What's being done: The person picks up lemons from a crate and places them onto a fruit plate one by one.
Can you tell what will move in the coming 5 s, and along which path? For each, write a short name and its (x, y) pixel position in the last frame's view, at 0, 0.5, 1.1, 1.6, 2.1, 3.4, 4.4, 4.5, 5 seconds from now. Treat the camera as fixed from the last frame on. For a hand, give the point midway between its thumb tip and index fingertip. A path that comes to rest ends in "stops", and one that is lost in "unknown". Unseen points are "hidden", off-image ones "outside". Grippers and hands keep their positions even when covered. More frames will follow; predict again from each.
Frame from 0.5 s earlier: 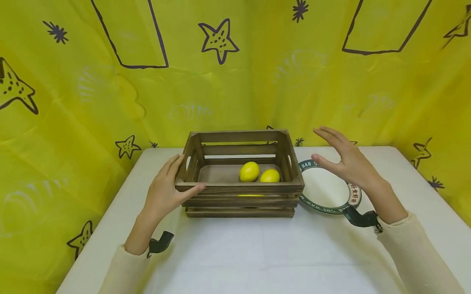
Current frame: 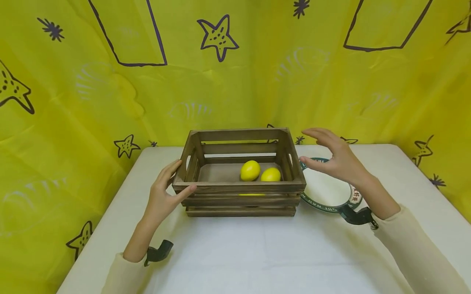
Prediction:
right hand: (306, 147) (289, 156) (277, 162) (268, 167) (263, 175) (268, 179) (272, 182) stops

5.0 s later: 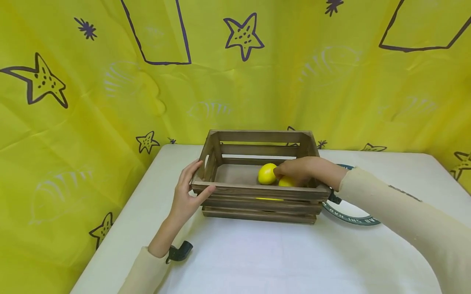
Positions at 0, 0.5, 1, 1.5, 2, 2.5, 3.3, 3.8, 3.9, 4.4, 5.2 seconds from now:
yellow lemon: (287, 181) (283, 182) (277, 179) (277, 179) (281, 169) (289, 159) (316, 150) (331, 153) (335, 153) (342, 161) (349, 169)
right hand: (292, 184) (286, 185) (279, 181) (276, 182) (283, 169) (292, 161) (321, 152) (336, 154) (339, 155) (347, 162) (354, 170)

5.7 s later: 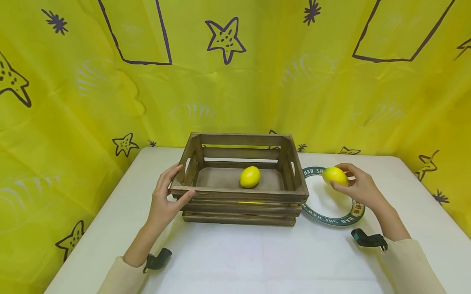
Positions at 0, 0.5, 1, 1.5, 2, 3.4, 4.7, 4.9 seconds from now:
right hand: (338, 175) (339, 182) (338, 183) (339, 184) (340, 182) (329, 171) (301, 169) (299, 166)

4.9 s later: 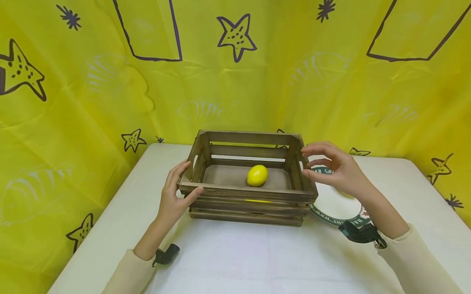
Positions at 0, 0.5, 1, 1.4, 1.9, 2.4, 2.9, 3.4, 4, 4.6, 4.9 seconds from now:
right hand: (309, 166) (307, 157) (301, 151) (297, 144) (286, 142) (273, 138) (265, 135) (259, 142) (254, 155) (260, 171) (259, 174)

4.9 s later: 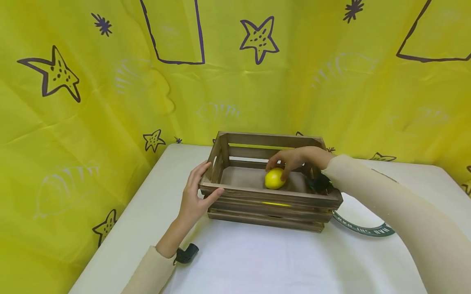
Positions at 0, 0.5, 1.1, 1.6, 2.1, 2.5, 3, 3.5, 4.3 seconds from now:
yellow lemon: (275, 179) (277, 180) (278, 181) (279, 179) (277, 174) (273, 169) (270, 162) (264, 161) (268, 155)
right hand: (277, 177) (279, 181) (280, 182) (279, 180) (278, 174) (275, 169) (271, 162) (265, 161) (269, 156)

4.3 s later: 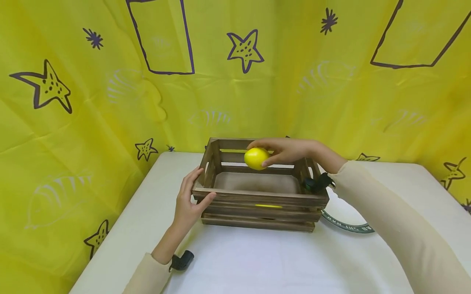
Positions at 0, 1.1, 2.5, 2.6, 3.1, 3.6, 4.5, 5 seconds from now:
yellow lemon: (257, 158) (291, 154) (342, 176) (340, 179) (334, 192) (332, 192) (329, 191) (329, 189)
right hand: (258, 159) (294, 155) (347, 176) (345, 179) (335, 192) (334, 193) (330, 192) (332, 187)

